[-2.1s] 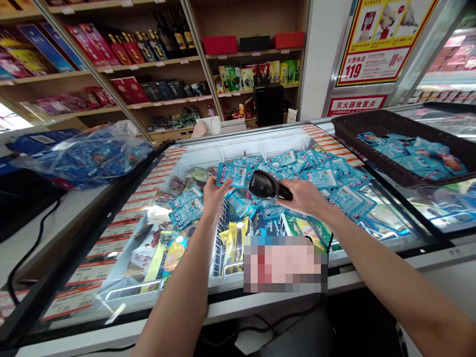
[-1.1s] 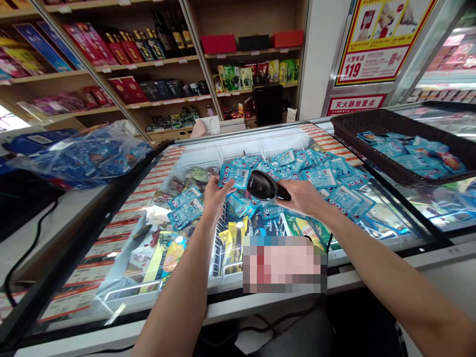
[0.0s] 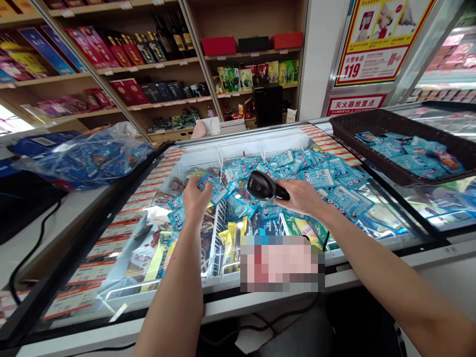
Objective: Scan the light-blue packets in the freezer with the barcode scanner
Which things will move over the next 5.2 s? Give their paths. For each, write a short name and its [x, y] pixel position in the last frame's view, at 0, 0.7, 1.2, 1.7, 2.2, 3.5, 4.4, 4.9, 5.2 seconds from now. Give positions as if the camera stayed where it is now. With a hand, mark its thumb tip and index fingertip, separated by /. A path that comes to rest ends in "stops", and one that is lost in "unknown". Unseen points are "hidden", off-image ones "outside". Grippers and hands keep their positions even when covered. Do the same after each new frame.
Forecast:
light-blue packet: [212, 188] [189, 197] [189, 197] [189, 197] [189, 197] [189, 197] [189, 197] [189, 197] hidden
light-blue packet: hidden hidden hidden [235, 184] [232, 184] [230, 175] [232, 175] [212, 183] [194, 193]
left hand: [208, 184]/[203, 179] [222, 193]/[220, 187] [230, 188]/[233, 178] [238, 187]/[233, 176] [228, 180]/[225, 176] [230, 179]/[218, 178] [231, 180]/[219, 178] [207, 181]/[200, 175] [211, 188]/[199, 177]

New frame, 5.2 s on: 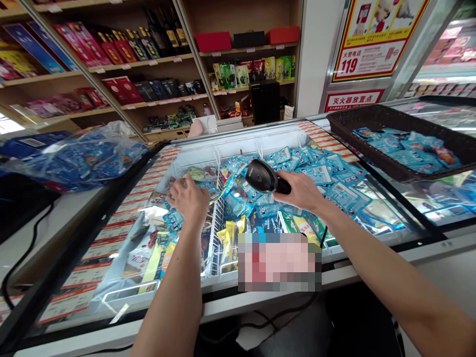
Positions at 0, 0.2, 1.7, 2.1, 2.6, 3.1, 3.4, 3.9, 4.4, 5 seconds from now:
light-blue packet: hidden hidden [239, 175] [240, 172] [239, 172] [238, 170] [238, 171] [238, 170] [235, 173] [216, 188]
left hand: [208, 187]/[194, 177] [227, 189]/[226, 180] [247, 187]/[230, 167] [242, 183]/[235, 176] [243, 183]/[234, 176] [241, 182]/[233, 180] [240, 183]/[233, 181] [242, 183]/[233, 181] [236, 182]/[228, 174] [225, 186]/[221, 177]

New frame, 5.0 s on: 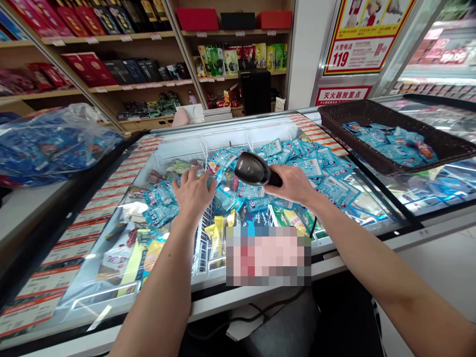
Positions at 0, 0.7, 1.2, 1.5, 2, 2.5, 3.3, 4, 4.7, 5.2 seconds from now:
black barcode scanner: [256, 171] [260, 167] [264, 165] [263, 166] [261, 168] [258, 175] [258, 175] [258, 174] [260, 173] [262, 167]
light-blue packet: hidden hidden [235, 185] [237, 185] [228, 172] [227, 172] [228, 172] [201, 183] [177, 190] [179, 185]
left hand: [212, 179]/[207, 170] [197, 184]/[196, 176] [244, 188]/[235, 178] [248, 194]/[240, 179] [227, 176]/[220, 171] [227, 175]/[219, 171] [227, 175]/[219, 171] [192, 178]/[185, 177] [200, 183]/[201, 177] [223, 168]/[224, 157]

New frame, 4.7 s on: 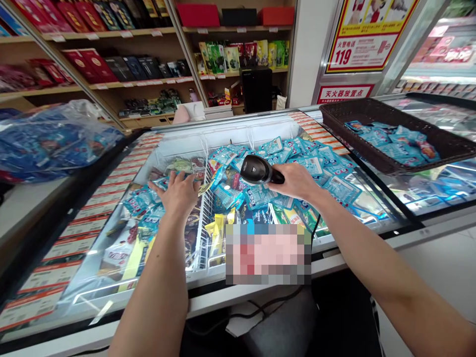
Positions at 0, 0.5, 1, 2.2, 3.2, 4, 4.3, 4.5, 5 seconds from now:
light-blue packet: hidden hidden [236, 151] [227, 176] stops
left hand: [200, 181]/[201, 174] [223, 166]/[224, 155] [232, 153]/[234, 148] [230, 184]/[215, 170] [218, 171]/[214, 162] stops

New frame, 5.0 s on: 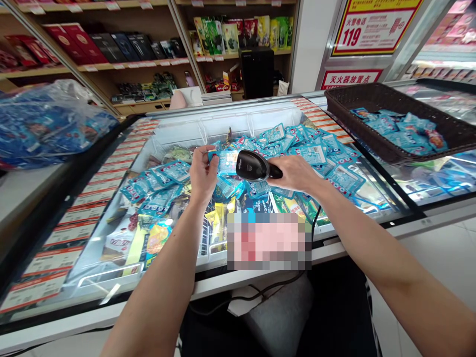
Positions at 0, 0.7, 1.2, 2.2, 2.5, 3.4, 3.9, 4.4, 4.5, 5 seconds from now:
black barcode scanner: [256, 166] [257, 164] [258, 163] [258, 163] [258, 164] [255, 166] [254, 165] [254, 165] [254, 165] [259, 156]
light-blue packet: [225, 162] [197, 175] [176, 178] stops
light-blue packet: hidden [226, 163] [226, 163] [224, 162] [218, 156] [220, 153] [223, 152] [223, 152] [223, 153] [209, 155]
left hand: [220, 159]/[215, 149] [188, 164]/[188, 158] [213, 172]/[208, 163] [231, 169]/[217, 162] [222, 167]/[204, 151] [216, 160]/[208, 150] [220, 160]/[211, 152] [221, 161]/[212, 152] [221, 161]/[212, 152] [203, 161]/[198, 147]
right hand: [270, 178]/[267, 171] [270, 176]/[268, 170] [270, 175]/[269, 168] [270, 175]/[269, 168] [270, 175]/[270, 168] [269, 178]/[265, 169] [267, 178]/[263, 165] [267, 178]/[263, 166] [267, 179]/[263, 166] [270, 171]/[270, 161]

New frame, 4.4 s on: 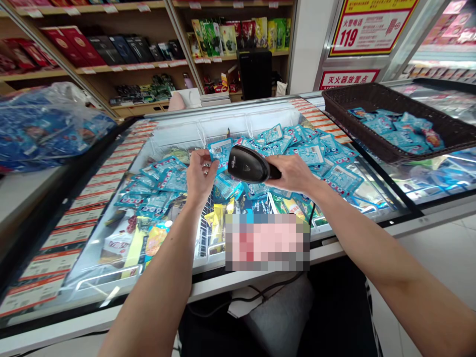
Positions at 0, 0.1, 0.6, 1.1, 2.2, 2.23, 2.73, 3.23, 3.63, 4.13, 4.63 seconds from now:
black barcode scanner: [251, 166] [251, 166] [257, 157] [259, 156] [259, 154] [259, 154] [260, 155] [258, 157] stops
light-blue packet: [221, 154] [221, 154] [207, 157] [189, 175] [189, 168] stops
light-blue packet: hidden hidden hidden hidden [247, 180] [247, 180] [231, 167] [227, 159] stops
left hand: [219, 162]/[210, 154] [219, 162]/[210, 154] [200, 162]/[196, 148] [220, 169]/[220, 162] [257, 190]/[245, 178] [257, 190]/[245, 178] [239, 176]/[228, 160] [227, 166]/[221, 153] stops
right hand: [265, 179]/[261, 166] [264, 179]/[261, 167] [268, 171]/[268, 162] [269, 169]/[271, 162] [270, 168]/[272, 161] [270, 168]/[272, 161] [270, 168]/[271, 161] [269, 171]/[269, 161] [268, 173]/[268, 164] stops

